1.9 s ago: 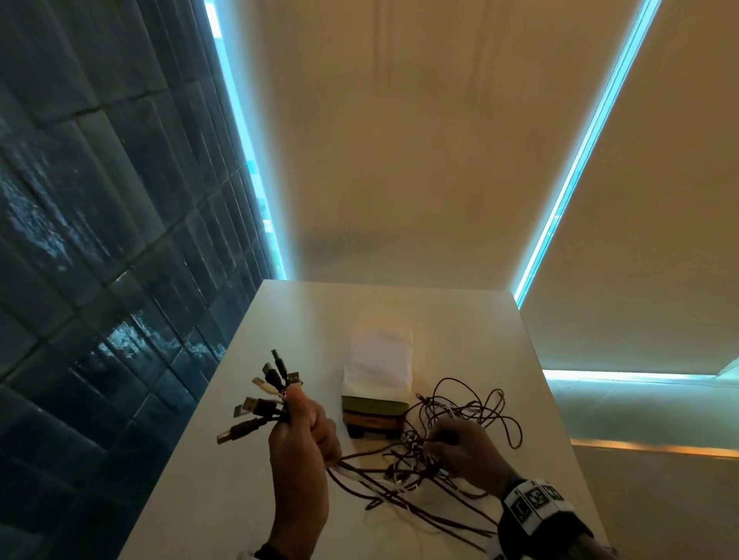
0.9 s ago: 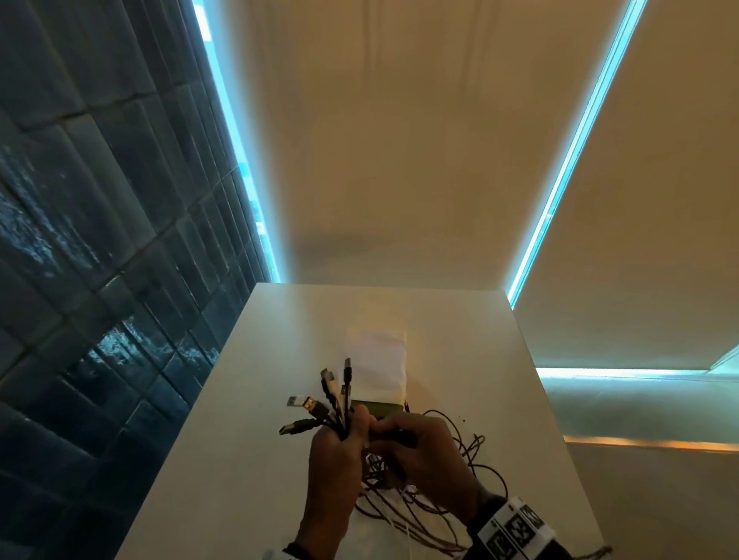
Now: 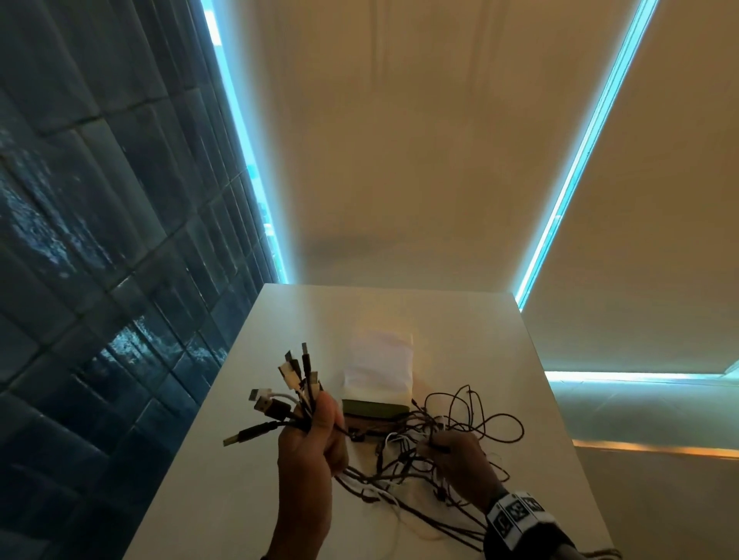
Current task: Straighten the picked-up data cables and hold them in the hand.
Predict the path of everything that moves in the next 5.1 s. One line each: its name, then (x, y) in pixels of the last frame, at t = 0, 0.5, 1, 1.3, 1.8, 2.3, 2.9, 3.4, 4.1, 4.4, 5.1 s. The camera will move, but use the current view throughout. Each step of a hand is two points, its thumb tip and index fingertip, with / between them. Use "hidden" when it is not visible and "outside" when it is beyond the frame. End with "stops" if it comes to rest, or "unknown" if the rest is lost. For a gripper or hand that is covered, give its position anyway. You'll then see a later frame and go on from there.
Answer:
bundle of USB data cables: (303, 412) (334, 414) (372, 416) (382, 426) (330, 419) (314, 415) (340, 418) (363, 417) (326, 402) (304, 406) (352, 415)
tangle of black and white cables: (430, 445) (433, 440) (431, 428) (434, 435) (410, 446) (415, 444) (419, 454) (413, 461) (413, 453) (420, 453) (409, 460)
left hand: (327, 399)/(342, 437) (359, 399)/(370, 430) (401, 414)/(400, 402) (419, 444)/(408, 419) (355, 410)/(363, 428) (346, 416)/(356, 415) (362, 405)/(365, 424) (383, 416)/(388, 409) (340, 394)/(356, 401) (320, 394)/(347, 403) (369, 406)/(376, 414)
right hand: (419, 448)/(421, 460) (414, 405)/(405, 415) (387, 430)/(374, 435) (386, 434)/(378, 434) (390, 449)/(384, 446) (420, 447)/(425, 456) (399, 422)/(389, 426) (389, 436)/(371, 433) (419, 442)/(416, 447) (429, 428)/(431, 438) (386, 433)/(386, 432)

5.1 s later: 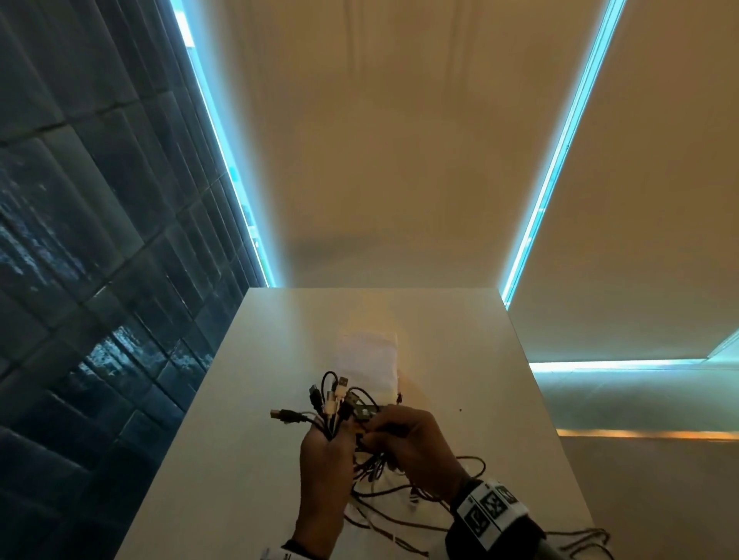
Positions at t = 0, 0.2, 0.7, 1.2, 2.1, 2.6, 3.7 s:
bundle of USB data cables: (331, 420) (333, 420) (298, 412) (237, 404) (284, 403) (321, 391) (366, 379)
tangle of black and white cables: (381, 466) (385, 473) (393, 464) (414, 463) (440, 471) stops
left hand: (349, 410)/(357, 418) (351, 415)/(362, 419) (317, 404)/(325, 431) (260, 392)/(280, 402) (298, 383)/(322, 390) (339, 384)/(364, 401) (381, 377)/(385, 421)
right hand: (367, 436)/(367, 435) (365, 442)/(360, 438) (398, 453)/(398, 452) (433, 447)/(439, 454) unknown

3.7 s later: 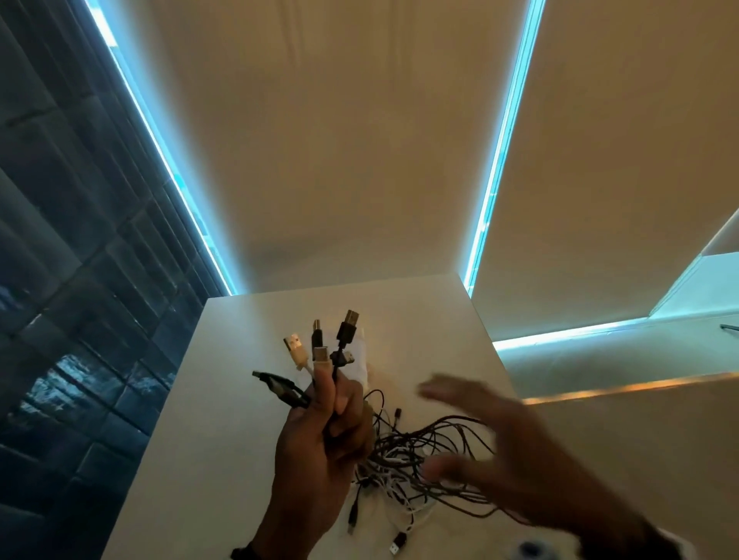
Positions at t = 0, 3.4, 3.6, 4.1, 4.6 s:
bundle of USB data cables: (320, 375) (330, 361) (361, 366) (287, 423) (291, 425)
left hand: (334, 372)/(344, 414) (325, 346)/(346, 386) (377, 363)/(372, 403) (331, 446)/(297, 465) (349, 454)/(315, 456)
right hand: (422, 471)/(413, 402) (500, 539)/(464, 421) (359, 492)/(358, 506) unknown

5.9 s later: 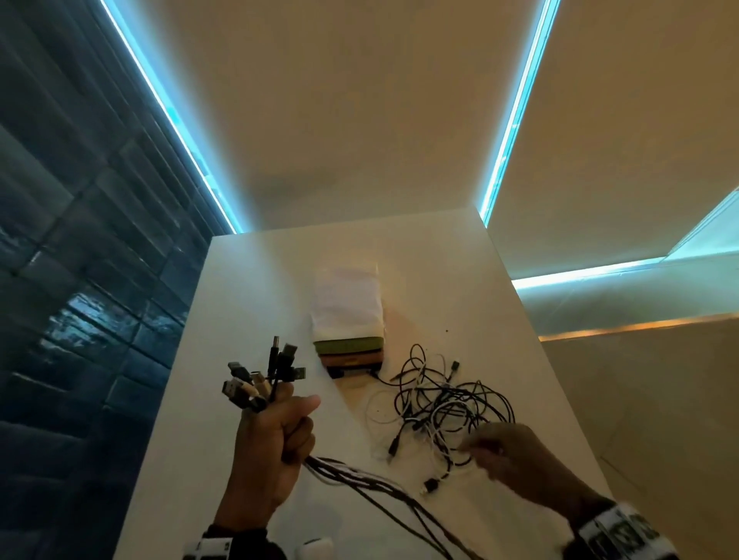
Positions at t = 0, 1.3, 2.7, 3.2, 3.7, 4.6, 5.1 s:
bundle of USB data cables: (266, 387) (287, 377) (255, 394) (282, 385) (316, 371) (284, 394) (298, 370)
tangle of black and white cables: (445, 410) (372, 420) (410, 392) (380, 399) (372, 422) (395, 388) (395, 392)
left hand: (316, 405)/(270, 419) (323, 367)/(324, 365) (262, 387)/(290, 425) (319, 369)/(308, 407) (352, 362)/(350, 372) (304, 402)/(310, 416) (314, 366)/(334, 361)
right hand: (476, 457)/(463, 459) (341, 356)/(333, 363) (407, 377)/(404, 381) (373, 350)/(357, 342) (364, 372)/(350, 366) (399, 366)/(392, 368) (390, 350)/(387, 356)

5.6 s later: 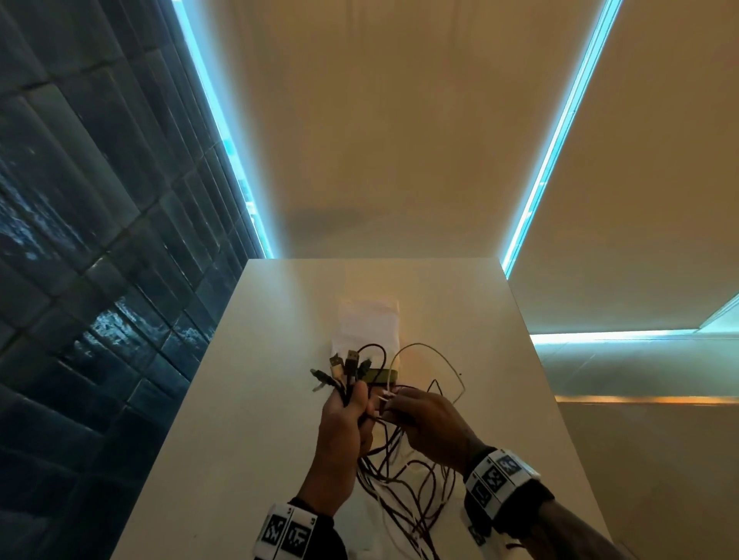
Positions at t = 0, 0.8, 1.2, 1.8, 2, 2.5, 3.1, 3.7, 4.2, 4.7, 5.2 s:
bundle of USB data cables: (346, 384) (332, 405) (318, 403) (359, 384) (375, 388) (357, 384) (354, 399) (314, 402) (310, 404) (363, 400) (348, 392)
tangle of black and white cables: (410, 445) (411, 417) (414, 428) (409, 438) (412, 441) (404, 439) (405, 426) (418, 430) (416, 413) (412, 398) (414, 417)
left hand: (361, 383)/(371, 403) (355, 410)/(355, 429) (340, 400)/(342, 414) (383, 387)/(370, 371) (389, 395)/(381, 379) (389, 391)/(377, 379) (374, 415)/(379, 416) (345, 415)/(322, 423) (338, 421)/(323, 428) (393, 406)/(383, 401) (373, 387)/(376, 387)
right hand: (390, 416)/(381, 414) (409, 411)/(397, 418) (409, 395)/(403, 397) (382, 405)/(396, 411) (382, 406)/(376, 405) (388, 413)/(386, 408) (390, 425)/(388, 424) (408, 419)/(402, 399) (431, 408)/(439, 396) (415, 390)/(423, 379) (429, 410)/(419, 402)

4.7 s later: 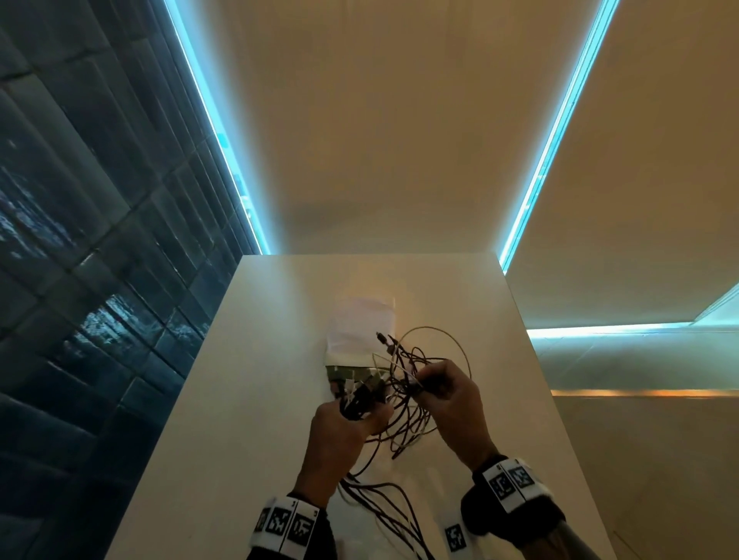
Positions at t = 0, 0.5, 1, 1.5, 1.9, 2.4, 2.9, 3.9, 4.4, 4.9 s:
bundle of USB data cables: (358, 401) (342, 393) (354, 392) (365, 405) (328, 396) (336, 393) (369, 394) (366, 397) (340, 401) (317, 401)
tangle of black and white cables: (408, 398) (410, 416) (408, 432) (408, 441) (402, 408) (424, 404) (409, 406) (402, 423) (402, 415) (465, 421)
left hand: (389, 406)/(378, 402) (368, 388)/(371, 387) (382, 390)/(383, 387) (389, 411)/(388, 413) (350, 391)/(361, 389) (367, 389)/(370, 397) (398, 392)/(392, 395) (392, 405)/(391, 405) (363, 400)/(358, 414) (338, 401)/(345, 426)
right hand: (411, 390)/(420, 378) (426, 409)/(415, 401) (443, 431)/(421, 404) (396, 413)/(401, 421) (419, 392)/(418, 398) (442, 399)/(441, 401) (423, 398)/(421, 397) (420, 414)/(418, 417) (461, 381)/(462, 382) (517, 335)/(491, 363)

